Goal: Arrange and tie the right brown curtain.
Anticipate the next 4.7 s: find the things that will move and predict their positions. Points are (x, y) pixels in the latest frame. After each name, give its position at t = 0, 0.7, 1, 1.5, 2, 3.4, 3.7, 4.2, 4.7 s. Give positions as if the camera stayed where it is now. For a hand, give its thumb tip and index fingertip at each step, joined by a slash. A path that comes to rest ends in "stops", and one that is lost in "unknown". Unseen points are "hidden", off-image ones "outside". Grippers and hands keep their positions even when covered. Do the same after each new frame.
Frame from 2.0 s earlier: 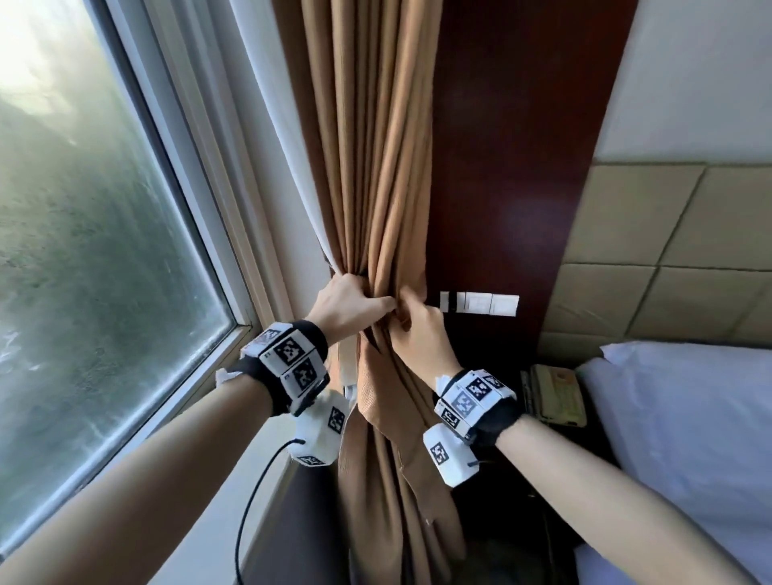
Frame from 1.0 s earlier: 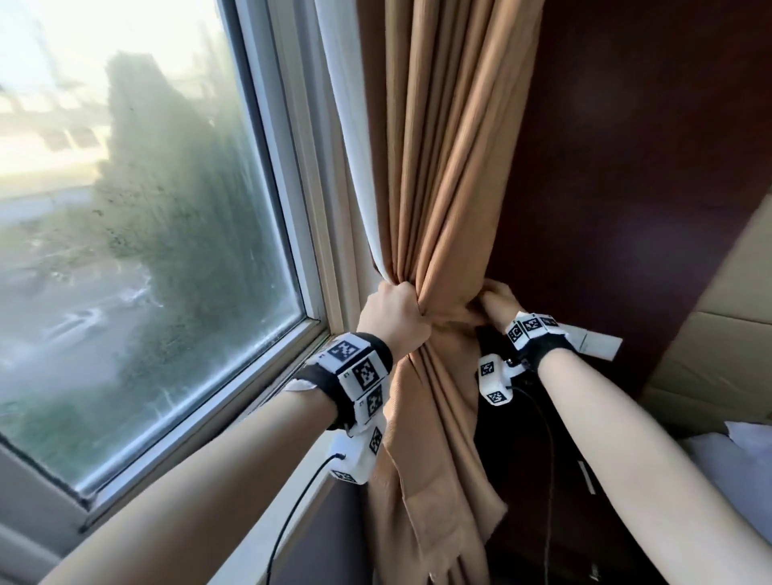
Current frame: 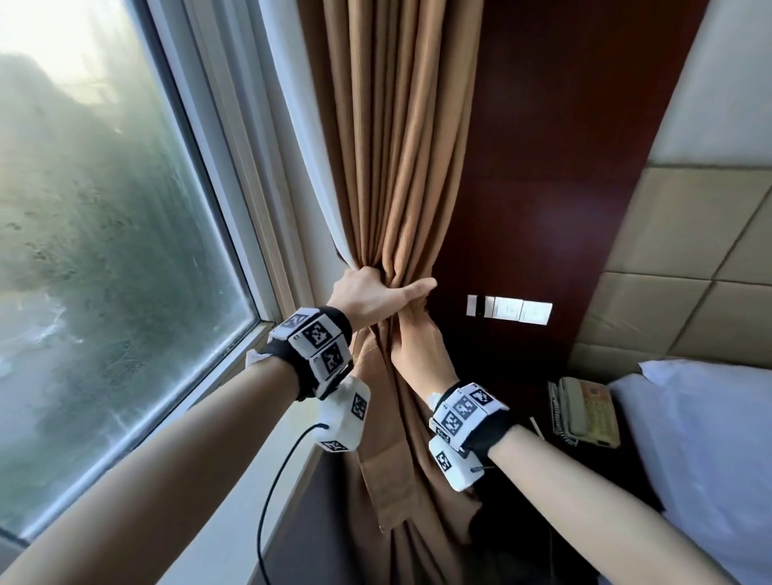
brown pleated curtain: (392, 229) (385, 232) (384, 229) (386, 226) (388, 224) (400, 213) (419, 220) (423, 229) (418, 235)
white sheer curtain: (314, 163) (310, 164) (312, 163) (309, 153) (311, 162) (339, 157) (360, 167) (363, 170) (358, 175)
brown fabric tieback: (386, 458) (386, 458) (366, 477) (432, 359) (437, 320) (375, 298) (387, 295) (333, 272) (346, 276)
left hand: (430, 279)/(387, 298) (377, 292)/(372, 287) (378, 295)/(371, 289) (380, 295)/(370, 288) (383, 298)/(374, 292) (404, 293)/(387, 286) (421, 295)/(410, 284) (335, 259)/(349, 255) (354, 291)/(345, 296)
right hand: (394, 328)/(394, 293) (385, 382)/(385, 364) (353, 383)/(371, 391) (442, 316)/(447, 318) (476, 290)/(467, 302) (392, 275)/(389, 277) (408, 269)/(404, 278) (414, 277)/(407, 279) (415, 273)/(409, 270)

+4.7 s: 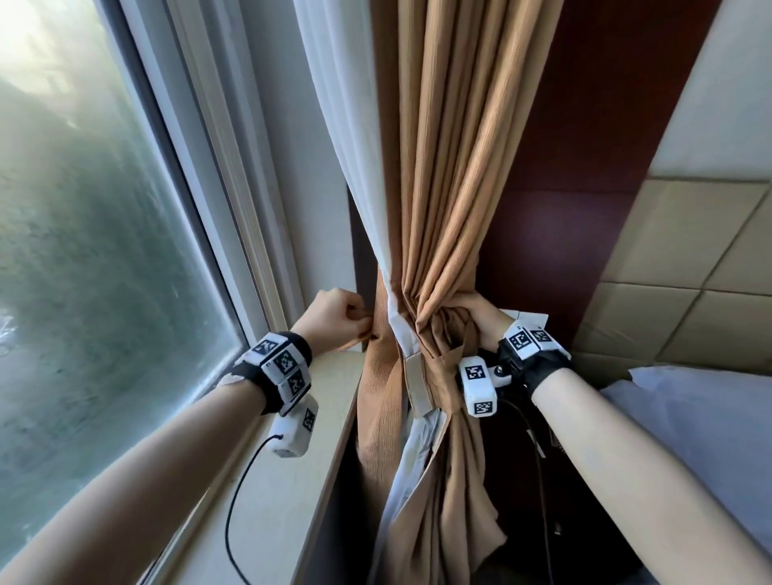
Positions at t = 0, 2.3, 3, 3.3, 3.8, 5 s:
brown pleated curtain: (434, 259) (435, 252) (459, 257) (466, 255) (461, 252) (445, 252)
white sheer curtain: (368, 193) (371, 207) (407, 213) (412, 211) (406, 213) (391, 213)
brown fabric tieback: (376, 326) hidden (328, 328) (329, 351) (329, 344) (403, 350)
left hand: (363, 322)/(355, 330) (398, 334)/(391, 326) (314, 335)/(330, 323) (351, 335)/(348, 347) (333, 339)/(338, 341) (440, 394)/(479, 388)
right hand: (432, 303)/(424, 298) (369, 313)/(414, 274) (423, 314)/(438, 316) (429, 314)/(436, 316) (427, 306)/(437, 299) (401, 306)/(422, 277)

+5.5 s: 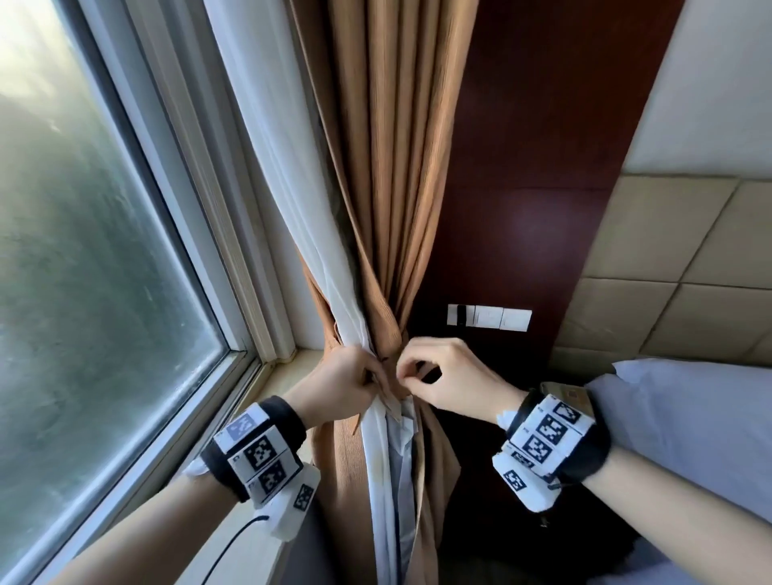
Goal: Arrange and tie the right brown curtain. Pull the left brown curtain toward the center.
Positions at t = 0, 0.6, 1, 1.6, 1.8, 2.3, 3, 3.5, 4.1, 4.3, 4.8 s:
brown pleated curtain: (392, 259) (383, 265) (390, 264) (389, 254) (393, 258) (392, 258) (390, 261) (387, 268) (401, 269) (402, 267) (424, 284)
white sheer curtain: (316, 229) (304, 230) (324, 234) (322, 218) (332, 222) (320, 234) (317, 239) (313, 240) (330, 234) (334, 234) (349, 215)
brown fabric tieback: (386, 380) (371, 378) (375, 382) (382, 374) (379, 359) (385, 371) (394, 365) (384, 367) (397, 365) (399, 360) (413, 362)
left hand: (364, 386)/(387, 398) (358, 385)/(383, 385) (378, 398)/(382, 367) (378, 381)/(365, 385) (389, 385)/(366, 397) (383, 365)/(372, 374) (382, 361)/(369, 365) (381, 346)/(351, 350) (386, 332)/(365, 339) (387, 332)/(359, 334) (366, 347)/(369, 339)
right hand: (407, 372)/(400, 369) (379, 378)/(374, 363) (379, 369)/(372, 365) (372, 379)/(372, 367) (369, 359)/(370, 355) (362, 346)/(382, 350) (377, 340)/(360, 352) (376, 344)/(360, 346) (378, 379)/(395, 384) (380, 374)/(397, 378) (374, 377)/(422, 380)

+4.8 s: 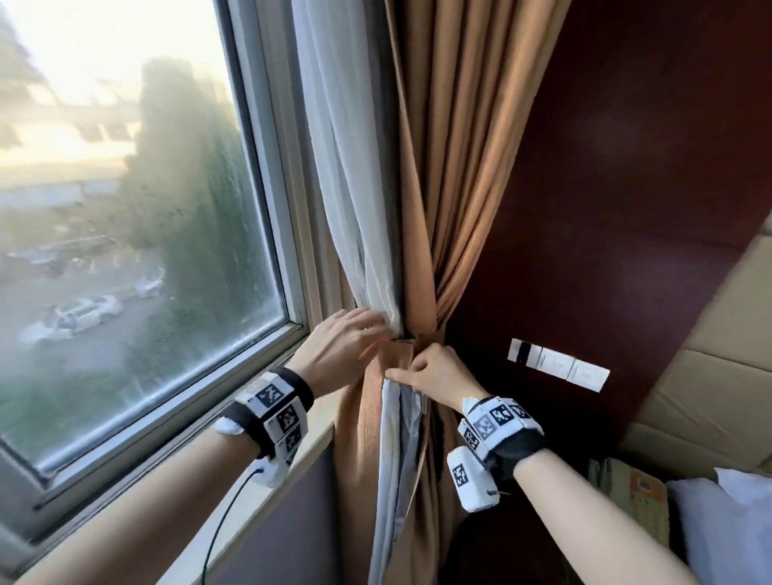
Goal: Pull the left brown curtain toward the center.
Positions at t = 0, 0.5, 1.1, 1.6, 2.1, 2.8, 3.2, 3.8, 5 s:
brown fabric tieback: (393, 356) (374, 394) hidden hidden hidden hidden hidden hidden hidden
left hand: (381, 341)/(387, 336) outside/(21, 417) unknown
right hand: (384, 372)/(429, 389) outside/(49, 486) unknown

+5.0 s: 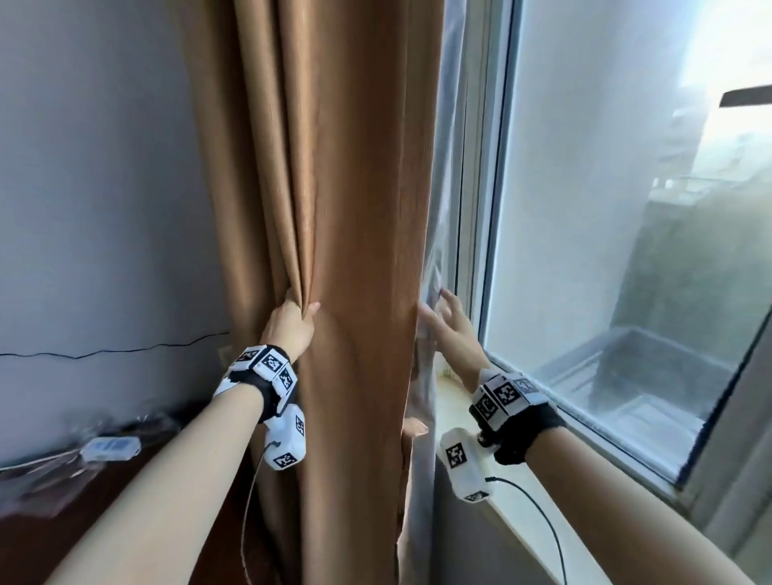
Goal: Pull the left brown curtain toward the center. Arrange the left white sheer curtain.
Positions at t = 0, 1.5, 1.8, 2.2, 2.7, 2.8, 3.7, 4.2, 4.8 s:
brown pleated curtain: (344, 289) (412, 284) (439, 292) (443, 307) (421, 325) (396, 327) (433, 332) (383, 338) (439, 329)
white sheer curtain: hidden (482, 269) (496, 294) (449, 314) (429, 332) (427, 338) (429, 348) (408, 355) (454, 355)
left hand: (315, 302)/(297, 299) (373, 357)/(391, 336) (419, 335)/(425, 355) (405, 350)/(404, 375) (372, 367)/(412, 318) (367, 361)/(381, 332) (394, 352)/(396, 367) (359, 353)/(356, 360) (413, 353)/(409, 357)
right hand: (417, 302)/(439, 286) (522, 339)/(513, 339) (499, 384)/(506, 368) (437, 421)/(402, 391) (447, 353)/(444, 352) (463, 354)/(469, 362) (454, 338)/(450, 337) (431, 344)/(437, 356) (434, 408)/(437, 405)

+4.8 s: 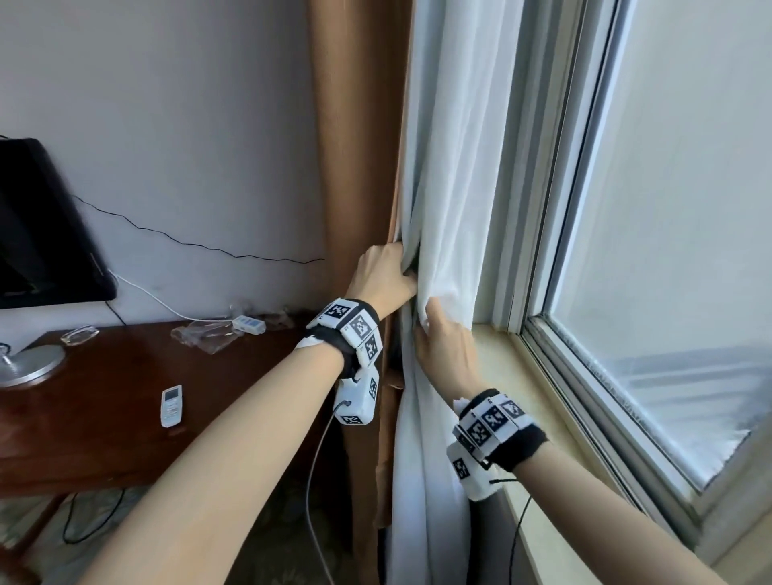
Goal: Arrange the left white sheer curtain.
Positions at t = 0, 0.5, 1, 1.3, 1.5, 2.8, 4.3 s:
brown pleated curtain: (362, 223) (361, 225) (355, 218) (360, 219) (360, 220) (364, 222) (359, 207)
white sheer curtain: (449, 283) (439, 277) (434, 269) (437, 266) (435, 267) (455, 267) (438, 250)
left hand: (409, 272)/(404, 275) (408, 264)/(403, 263) (399, 264)/(395, 260) (407, 264)/(402, 262) (410, 265)/(405, 263) (427, 273)/(421, 272) (419, 264)/(407, 260)
right hand: (425, 326)/(427, 323) (411, 303)/(414, 305) (456, 282)/(471, 273) (443, 287)/(444, 288) (437, 285)/(433, 291) (453, 317)/(446, 295) (440, 283)/(436, 285)

